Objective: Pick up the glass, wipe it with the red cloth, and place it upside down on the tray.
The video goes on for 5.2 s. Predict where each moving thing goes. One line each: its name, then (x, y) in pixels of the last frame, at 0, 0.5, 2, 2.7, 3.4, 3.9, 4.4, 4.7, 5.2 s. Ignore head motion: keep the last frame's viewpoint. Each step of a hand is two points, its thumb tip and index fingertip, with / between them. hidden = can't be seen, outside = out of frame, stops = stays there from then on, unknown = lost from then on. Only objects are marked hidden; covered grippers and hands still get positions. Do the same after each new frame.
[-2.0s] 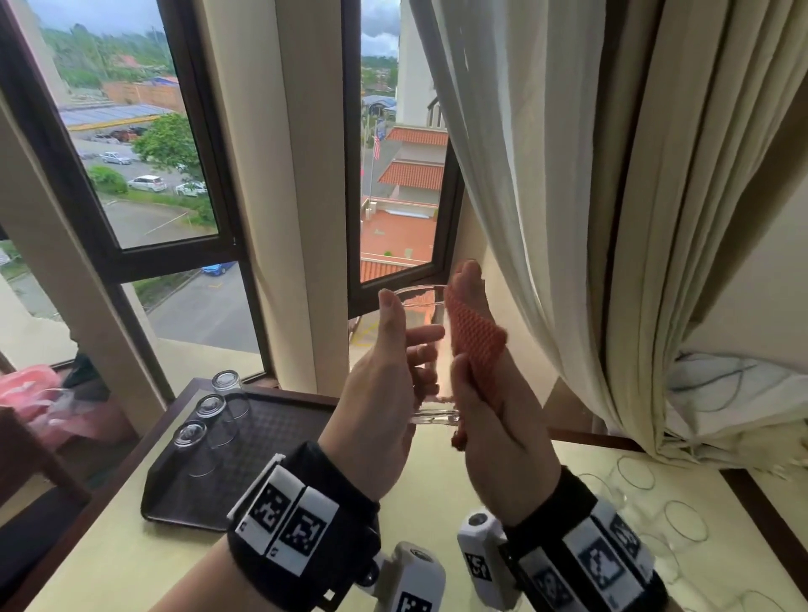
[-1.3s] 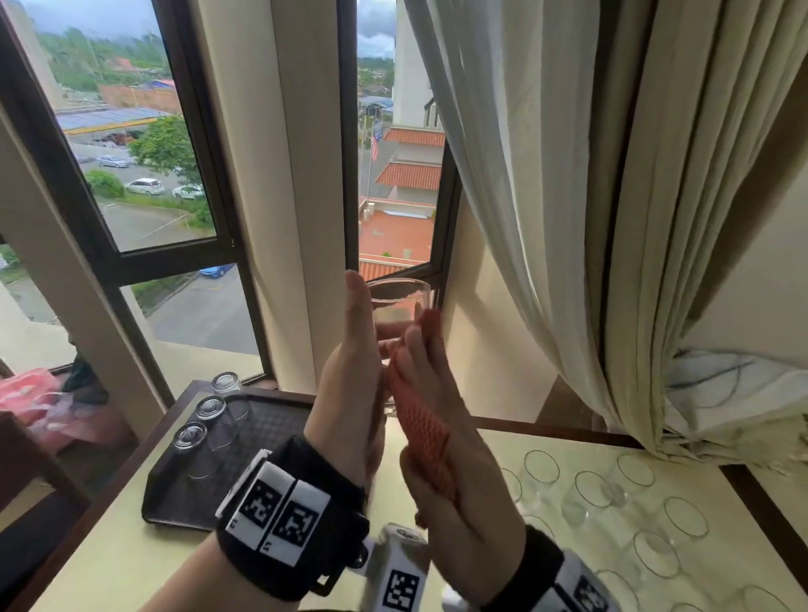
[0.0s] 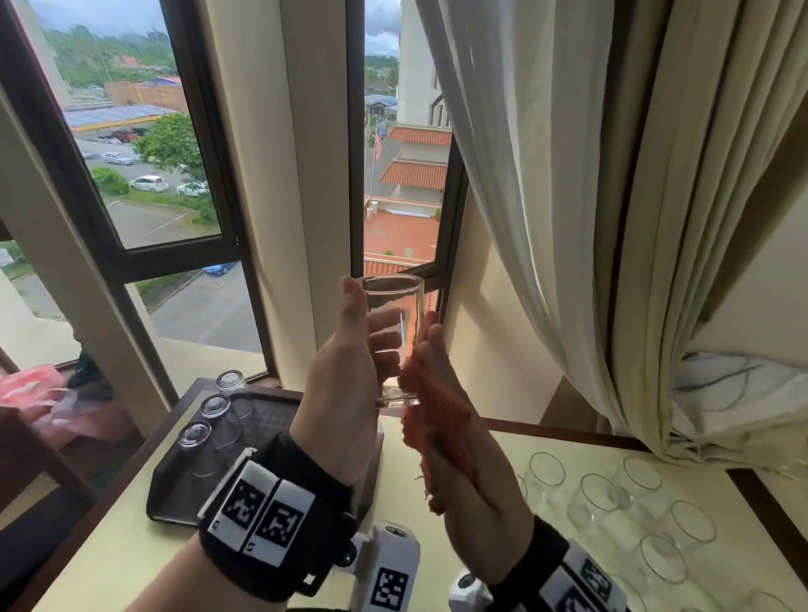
clear drinking glass: (393, 341) (393, 337) (455, 381) (453, 376) (436, 404) (406, 338) (427, 324) (456, 344) (428, 343)
red cloth: (436, 414) (445, 435) (510, 357) (501, 352) (486, 380) (461, 351) (456, 345) (451, 347) (437, 356)
left hand: (348, 288)/(413, 321) (388, 279)/(420, 307) (477, 406)/(439, 335) (470, 399)/(427, 332) (473, 415)/(444, 400) (409, 315)/(440, 344) (447, 339)/(455, 342) (479, 370)/(473, 378) (459, 347)/(443, 354)
right hand: (421, 434)/(414, 355) (439, 440)/(435, 368) (532, 313)/(488, 321) (517, 308)/(478, 321) (497, 359)/(480, 346) (452, 408)/(453, 342) (425, 435)/(411, 354) (412, 442)/(405, 363) (445, 446)/(419, 403)

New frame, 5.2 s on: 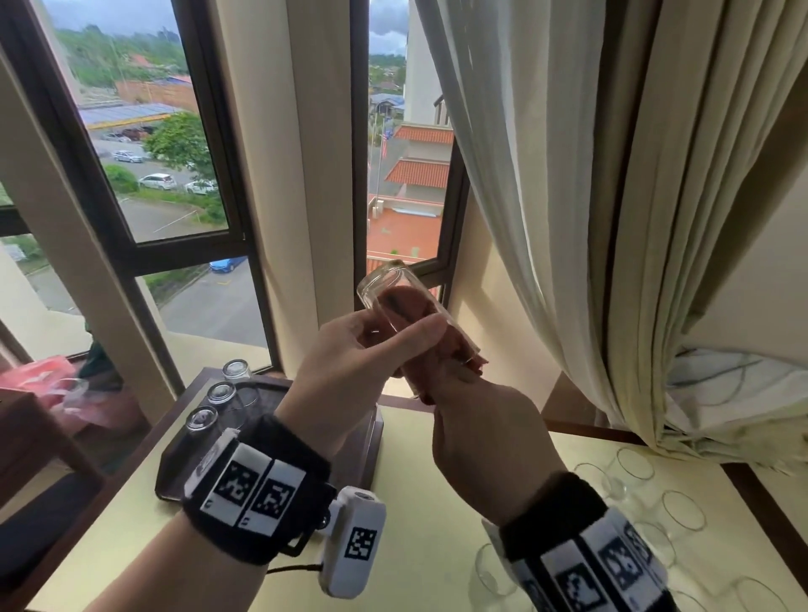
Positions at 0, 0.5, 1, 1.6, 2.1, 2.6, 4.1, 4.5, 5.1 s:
clear drinking glass: (419, 323) (392, 316) (408, 329) (406, 334) (411, 349) (414, 319) (408, 348) (323, 412) (182, 459)
red cloth: (429, 338) (418, 338) (407, 332) (452, 348) (434, 384) (424, 346) (431, 373) (447, 440) (295, 490)
left hand: (446, 325)/(434, 335) (392, 313)/(409, 324) (412, 333)/(420, 341) (401, 329)/(434, 337) (390, 312)/(403, 334) (390, 287)/(412, 296) (396, 334)/(386, 318) (314, 407)/(293, 382) (194, 449)/(169, 435)
right hand: (436, 423)/(411, 380) (393, 436)/(369, 339) (375, 408)/(366, 367) (428, 355)/(426, 360) (420, 418)/(406, 391) (406, 418)/(400, 390) (432, 369)/(417, 360) (427, 437)/(439, 423) (288, 474)/(295, 488)

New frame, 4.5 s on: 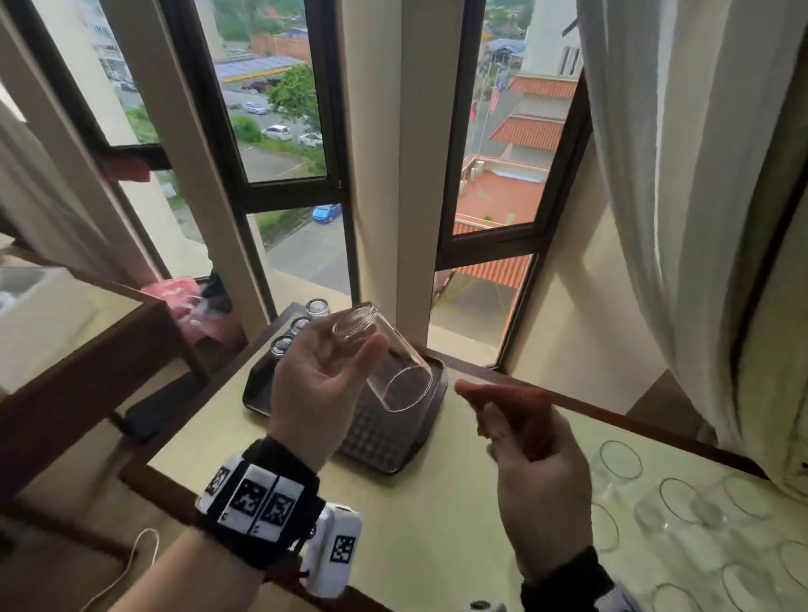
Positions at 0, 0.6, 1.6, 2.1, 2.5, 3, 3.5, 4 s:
clear drinking glass: (383, 357) (264, 379) (266, 375) (270, 382) stops
red cloth: (511, 414) (349, 426) (388, 436) (629, 486) (705, 563) (745, 413) (608, 280) (623, 193)
clear drinking glass: (535, 560) (535, 560) (535, 560) (535, 560) (538, 555) (566, 385) (578, 237) (567, 223)
left hand: (374, 349)/(358, 321) (271, 370)/(252, 354) (291, 381)/(253, 362) (512, 568)/(515, 492) (557, 590)/(542, 525) (572, 372)/(551, 351) (565, 189)/(605, 223) (568, 154)/(596, 188)
right hand: (489, 405)/(505, 393) (345, 410)/(350, 425) (390, 435)/(382, 426) (632, 480)/(637, 481) (705, 555)/(709, 558) (757, 389)/(759, 399) (573, 353)/(579, 273) (602, 275)/(608, 190)

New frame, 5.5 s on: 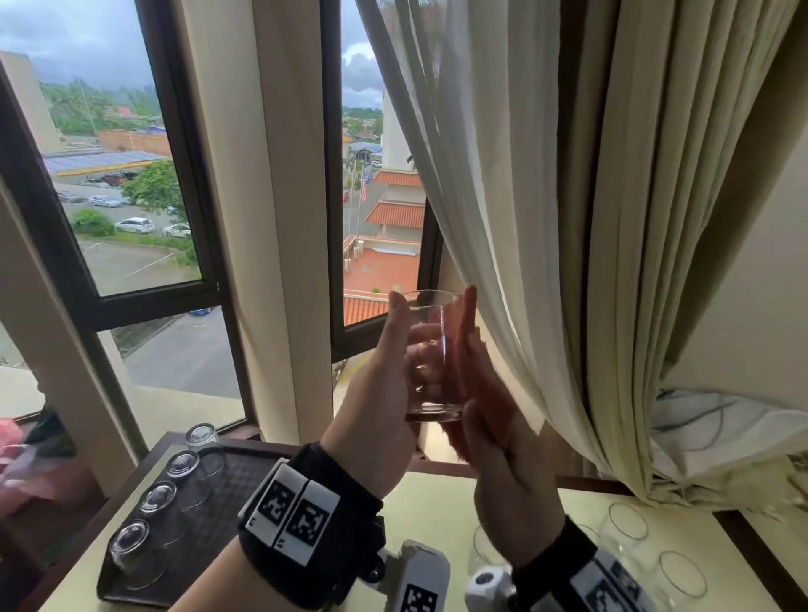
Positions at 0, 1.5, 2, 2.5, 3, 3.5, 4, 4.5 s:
red cloth: (473, 379) (446, 349) (470, 326) (481, 345) (459, 388) (445, 396) (423, 399) (445, 355)
clear drinking glass: (432, 356) (418, 361) (432, 361) (436, 359) (415, 356) (411, 354) (407, 351) (415, 370)
left hand: (400, 299)/(454, 337) (384, 300)/(450, 319) (395, 304)/(457, 333) (398, 302)/(462, 343) (419, 308)/(444, 342) (370, 308)/(434, 344) (361, 311)/(426, 333) (380, 308)/(441, 332)
right hand: (466, 404)/(465, 345) (447, 419)/(434, 350) (461, 388)/(462, 316) (476, 381)/(471, 315) (457, 415)/(453, 350) (447, 450)/(438, 385) (417, 451)/(411, 381) (441, 429)/(431, 353)

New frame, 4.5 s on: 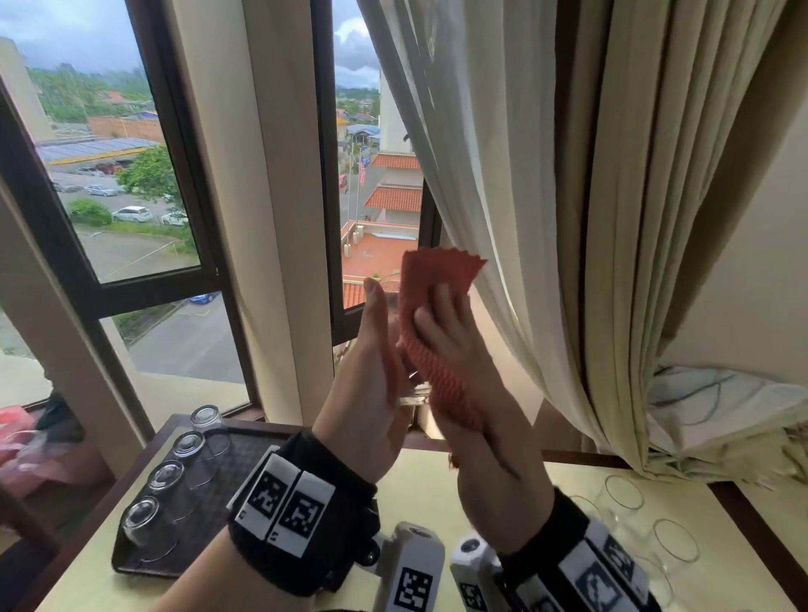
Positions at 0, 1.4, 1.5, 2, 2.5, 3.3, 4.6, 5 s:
red cloth: (438, 326) (427, 384) (450, 399) (426, 387) (420, 340) (433, 383) (438, 313) (446, 384)
clear drinking glass: (410, 343) (404, 338) (408, 348) (397, 331) (399, 352) (393, 347) (403, 348) (400, 357)
left hand: (374, 281)/(436, 306) (364, 299)/(425, 326) (368, 302)/(431, 334) (375, 278)/(433, 308) (377, 308)/(432, 319) (348, 300)/(414, 336) (351, 294)/(425, 332) (351, 302)/(422, 347)
right hand: (435, 398)/(425, 324) (426, 434)/(419, 372) (437, 419)/(430, 364) (414, 413)/(404, 361) (413, 386)/(406, 328) (425, 415)/(422, 353) (429, 368)/(424, 296) (441, 397)/(440, 339)

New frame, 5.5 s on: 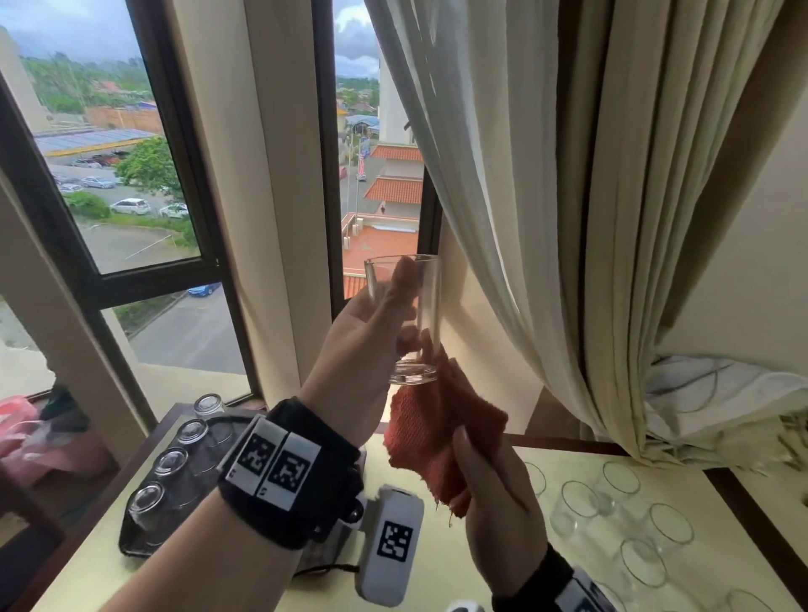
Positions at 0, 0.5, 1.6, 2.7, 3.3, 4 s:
red cloth: (439, 429) (523, 376) (497, 364) (512, 351) (425, 347) (417, 354)
clear drinking glass: (404, 319) (461, 373) (429, 352) (419, 349) (393, 312) (395, 318)
left hand: (414, 282)/(437, 292) (487, 411)/(446, 327) (450, 377)/(396, 317) (427, 336)/(443, 357) (397, 311)/(423, 321) (410, 332)/(415, 330)
right hand: (454, 430)/(447, 387) (553, 353)/(513, 329) (496, 355)/(479, 324) (529, 342)/(520, 328) (401, 416)/(385, 351) (430, 413)/(407, 410)

